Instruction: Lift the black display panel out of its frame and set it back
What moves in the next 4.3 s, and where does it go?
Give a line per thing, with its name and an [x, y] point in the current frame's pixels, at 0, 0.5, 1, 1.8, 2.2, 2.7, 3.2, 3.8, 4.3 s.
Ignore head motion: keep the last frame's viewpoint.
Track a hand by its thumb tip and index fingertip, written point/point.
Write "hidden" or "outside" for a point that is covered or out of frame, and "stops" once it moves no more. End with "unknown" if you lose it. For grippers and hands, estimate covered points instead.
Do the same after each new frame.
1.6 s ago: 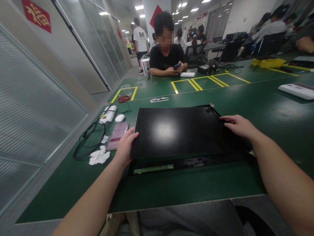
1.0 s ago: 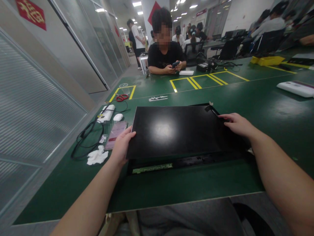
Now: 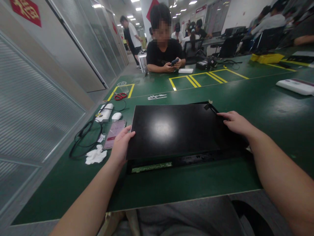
left hand: [137, 133]/[138, 126] [137, 133]/[137, 126] [138, 134]/[137, 127] [140, 136]/[137, 131] [142, 136]/[138, 135] [141, 138]/[139, 134] stops

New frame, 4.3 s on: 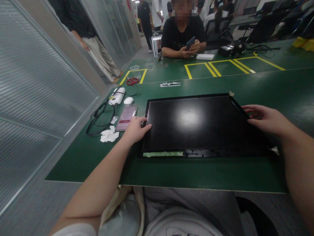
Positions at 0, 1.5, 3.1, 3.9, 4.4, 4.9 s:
left hand: [150, 125]/[149, 122] [150, 126]/[149, 121] [170, 148]/[177, 142] [171, 148]/[176, 142] [171, 148]/[177, 144] [171, 148]/[177, 145]
right hand: [246, 120]/[240, 109] [246, 120]/[240, 108] [247, 119]/[239, 110] [240, 114]/[235, 109] unknown

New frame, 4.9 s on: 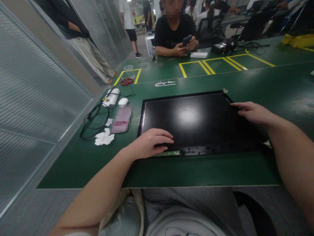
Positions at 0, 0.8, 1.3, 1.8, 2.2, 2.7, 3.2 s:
left hand: [168, 147]/[174, 144] [157, 131]/[160, 125] [146, 126]/[145, 116] [144, 127]/[144, 114] [141, 118]/[135, 108] [139, 117]/[137, 112] [141, 113]/[139, 109]
right hand: [238, 112]/[229, 107] [238, 113]/[233, 105] [240, 114]/[236, 109] unknown

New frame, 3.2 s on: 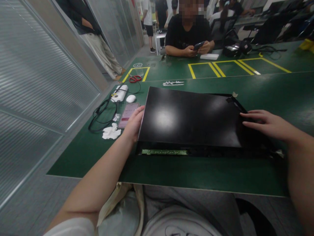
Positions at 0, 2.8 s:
black display panel: [196, 117] [274, 89]
left hand: [148, 111]/[146, 107] [154, 113]/[158, 124]
right hand: [241, 123]/[239, 117] outside

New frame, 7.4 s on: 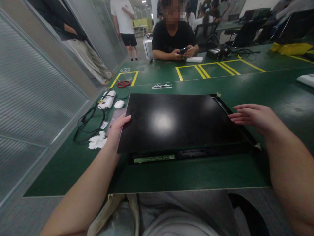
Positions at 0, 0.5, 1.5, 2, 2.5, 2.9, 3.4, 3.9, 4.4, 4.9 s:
black display panel: [178, 120] [181, 122] stops
left hand: [132, 117]/[133, 113] [137, 119]/[138, 115] [140, 119]/[141, 116] [141, 120]/[142, 116] [142, 120]/[143, 115] [143, 122]/[144, 117] stops

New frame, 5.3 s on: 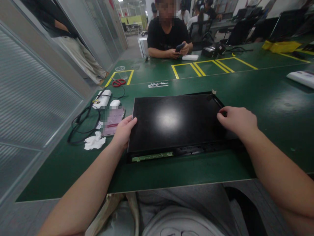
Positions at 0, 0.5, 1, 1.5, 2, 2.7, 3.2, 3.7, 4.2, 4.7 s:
right hand: [217, 114]/[219, 114] [245, 129]/[241, 125] [248, 141]/[245, 138] [247, 141]/[250, 143] [249, 139]/[252, 141] [250, 142]/[250, 145] [251, 141]/[251, 142] [246, 142]/[255, 143] [251, 140]/[253, 143] [246, 140]/[247, 141]

